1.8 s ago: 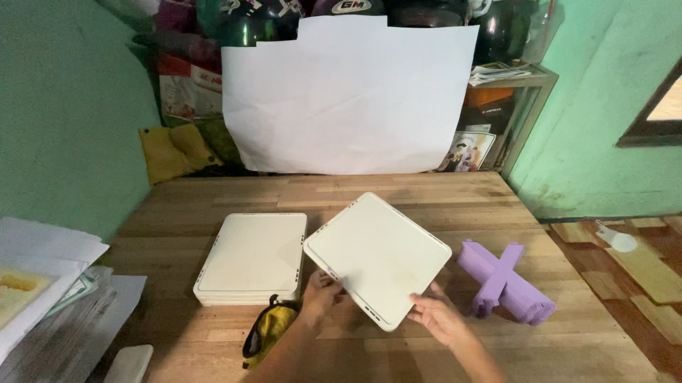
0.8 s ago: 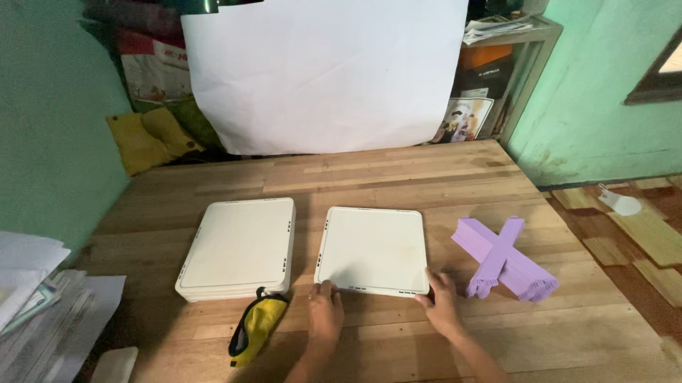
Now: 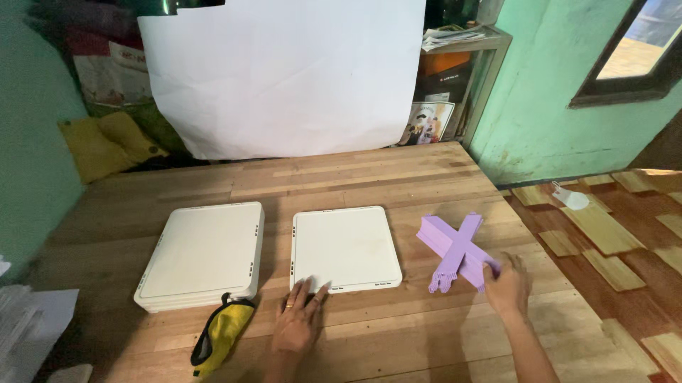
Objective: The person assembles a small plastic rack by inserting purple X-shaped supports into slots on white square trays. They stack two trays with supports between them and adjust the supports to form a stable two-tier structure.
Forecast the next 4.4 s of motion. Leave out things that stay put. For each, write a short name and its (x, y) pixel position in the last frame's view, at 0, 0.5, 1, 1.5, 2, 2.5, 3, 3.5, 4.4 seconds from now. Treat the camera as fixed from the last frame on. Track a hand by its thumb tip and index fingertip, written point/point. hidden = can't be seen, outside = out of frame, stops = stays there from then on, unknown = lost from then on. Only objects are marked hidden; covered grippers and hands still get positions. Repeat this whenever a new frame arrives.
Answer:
purple X-shaped support: (461, 244) (460, 233) (377, 231) (357, 255) (358, 257) (361, 261) (362, 268) stops
left hand: (319, 306)/(325, 282) (316, 310)/(323, 285) (318, 305)/(319, 283) (330, 290)/(328, 276) (327, 291)/(328, 279) (329, 290)/(328, 279) (328, 291)/(330, 283) (330, 293)/(330, 282) (324, 295)/(314, 282)
right hand: (485, 264)/(502, 251) (485, 259)/(496, 244) (399, 257)/(406, 244) (378, 276)/(381, 267) (381, 277)/(382, 266) (383, 280)/(384, 269) (384, 281)/(386, 272) (390, 280)/(384, 271) (399, 275)/(407, 264)

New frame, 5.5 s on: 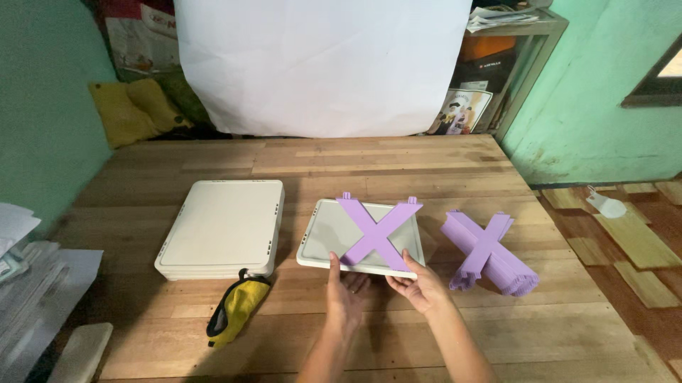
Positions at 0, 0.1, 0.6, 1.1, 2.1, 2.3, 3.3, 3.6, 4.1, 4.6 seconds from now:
purple X-shaped support: (376, 235) (378, 231) (384, 231) (383, 230) (378, 228) (379, 228) (410, 224) (415, 218) (421, 199) (422, 205)
left hand: (331, 256)/(342, 263) (334, 249)/(360, 253) (347, 242)/(367, 245) (354, 241)/(365, 245) (349, 243)/(365, 246) (347, 252)/(369, 255) (322, 271)/(337, 273) (341, 268)/(339, 267) (357, 269)/(361, 271) (363, 274)/(370, 280)
right hand: (407, 252)/(401, 257) (410, 252)/(404, 256) (412, 243)/(396, 246) (413, 247)/(398, 247) (390, 250)/(380, 249) (372, 263)/(371, 254) (394, 259)/(398, 247) (399, 257)/(401, 255) (504, 255)/(518, 243) (503, 262)/(518, 252)

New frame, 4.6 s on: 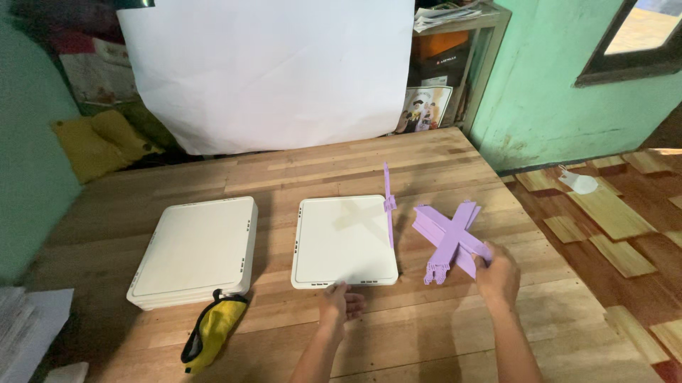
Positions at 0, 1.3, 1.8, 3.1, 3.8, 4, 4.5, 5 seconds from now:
purple X-shaped support: (390, 204) (390, 204) (390, 204) (390, 204) (389, 199) (387, 196) (389, 188) (386, 189)
purple X-shaped support: (454, 232) (345, 244) (341, 263) (346, 269) (348, 256) (345, 250) (348, 233) (345, 232)
left hand: (341, 282)/(350, 286) (324, 271)/(326, 261) (316, 279)/(317, 270) (316, 287)/(319, 279) (302, 270)/(291, 272) (303, 268)/(290, 272) (315, 251)/(333, 248) (316, 247)/(334, 246)
right hand: (474, 254)/(487, 241) (369, 270)/(377, 252) (368, 280)/(367, 266) (368, 279)/(372, 272) (393, 259)/(400, 266) (383, 258)/(384, 258) (388, 245)/(381, 249) (377, 242)/(360, 243)

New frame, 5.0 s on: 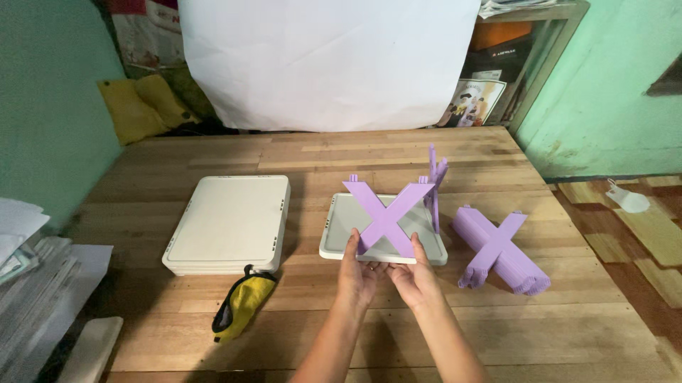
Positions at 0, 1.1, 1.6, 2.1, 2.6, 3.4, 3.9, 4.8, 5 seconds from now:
white square tray: (383, 227) (379, 223) (368, 219) (365, 225) (370, 228) (379, 225) (376, 226) (368, 223) (369, 223)
purple X-shaped support: (435, 181) (432, 176) (410, 169) (405, 172) (406, 177) (411, 172) (407, 172) (373, 163) (374, 163)
purple X-shaped support: (385, 221) (383, 223) (385, 226) (386, 231) (395, 240) (415, 240) (415, 241) (428, 216) (428, 213)
left hand: (352, 232)/(369, 233) (352, 236)/(367, 238) (353, 242)/(369, 246) (354, 246)/(378, 251) (365, 258)/(387, 265) (354, 281)/(355, 259) (356, 284)/(359, 268) (365, 288)/(364, 257) (364, 280)/(352, 251)
right hand: (416, 235)/(397, 233) (418, 237)/(396, 234) (376, 253)/(380, 244) (368, 263)/(373, 253) (380, 268)/(384, 261) (385, 270)/(395, 253) (385, 273)/(400, 258) (398, 275)/(414, 256) (401, 280)/(412, 262)

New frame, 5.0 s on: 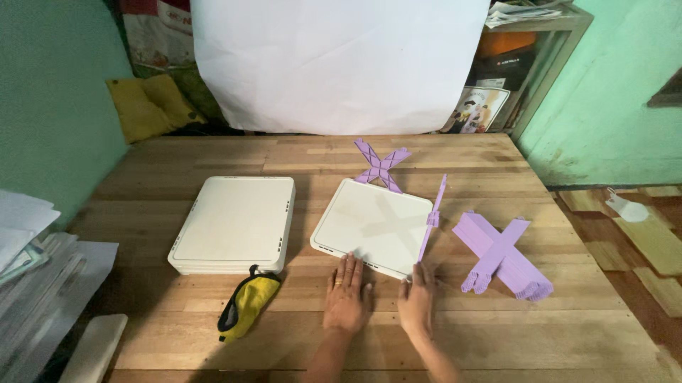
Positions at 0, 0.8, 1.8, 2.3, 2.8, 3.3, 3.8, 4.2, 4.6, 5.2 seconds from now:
purple X-shaped support: (379, 168) (364, 170) stops
purple X-shaped support: (433, 218) (434, 204) (434, 204) (434, 204) (434, 204) (434, 204) (434, 204) (434, 204) (434, 204) (434, 198)
purple X-shaped support: (502, 247) (502, 247) (502, 239) (447, 208) (376, 236) (372, 242) (371, 243) (373, 251) (373, 252) (369, 243)
left hand: (368, 284)/(357, 255) (374, 293)/(372, 264) (379, 303)/(379, 273) (372, 289)/(366, 264) (347, 267)/(349, 255) (340, 263)/(340, 257) (338, 264)/(340, 259) (336, 268)/(338, 264) (340, 270)/(338, 262) (328, 255)/(318, 253)
right hand: (404, 284)/(415, 266) (411, 277)/(416, 260) (522, 271)/(534, 263) (458, 247)/(474, 231) (392, 264)/(400, 252) (395, 261)/(396, 249) (393, 263)/(395, 251) (395, 266)/(396, 256) (397, 265)/(399, 254) (415, 255)/(434, 253)

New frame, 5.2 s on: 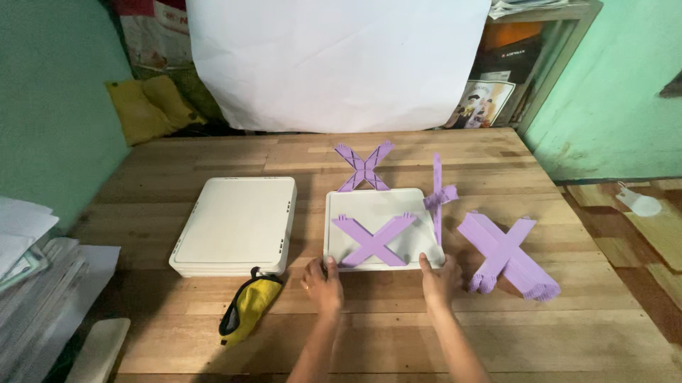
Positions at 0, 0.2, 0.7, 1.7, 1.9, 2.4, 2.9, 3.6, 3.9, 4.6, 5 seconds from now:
white square tray: (382, 229) (382, 231) (387, 234) (392, 232) (391, 229) (391, 228) (383, 235) (386, 239) (393, 244) (374, 211) (378, 182)
purple X-shaped support: (363, 169) (363, 171) (364, 175) (372, 170) (371, 166) (374, 166) (370, 172) (372, 179) (364, 184) (311, 142) (300, 111)
purple X-shaped support: (439, 198) (441, 197) (445, 191) (455, 190) (455, 186) (456, 190) (447, 206) (448, 221) (459, 210) (410, 122) (388, 84)
purple X-shaped support: (373, 244) (374, 236) (376, 225) (382, 222) (381, 221) (382, 227) (376, 244) (379, 260) (419, 258) (468, 191) (478, 135)
left hand: (331, 257)/(321, 255) (339, 257)/(325, 258) (342, 241)/(359, 242) (348, 239)/(365, 237) (347, 238)/(366, 238) (348, 241)/(362, 238) (343, 252)/(356, 255) (353, 287)/(350, 265) (382, 290)/(382, 278) (280, 208)/(297, 202) (295, 202)/(295, 196)
right hand: (421, 256)/(441, 254) (413, 253)/(438, 252) (412, 243)/(405, 245) (414, 238)/(398, 236) (413, 238)/(397, 236) (413, 241)/(393, 240) (412, 271)/(399, 274) (417, 294)/(412, 290) (391, 283)/(398, 275) (431, 254)/(426, 235) (452, 207)/(440, 197)

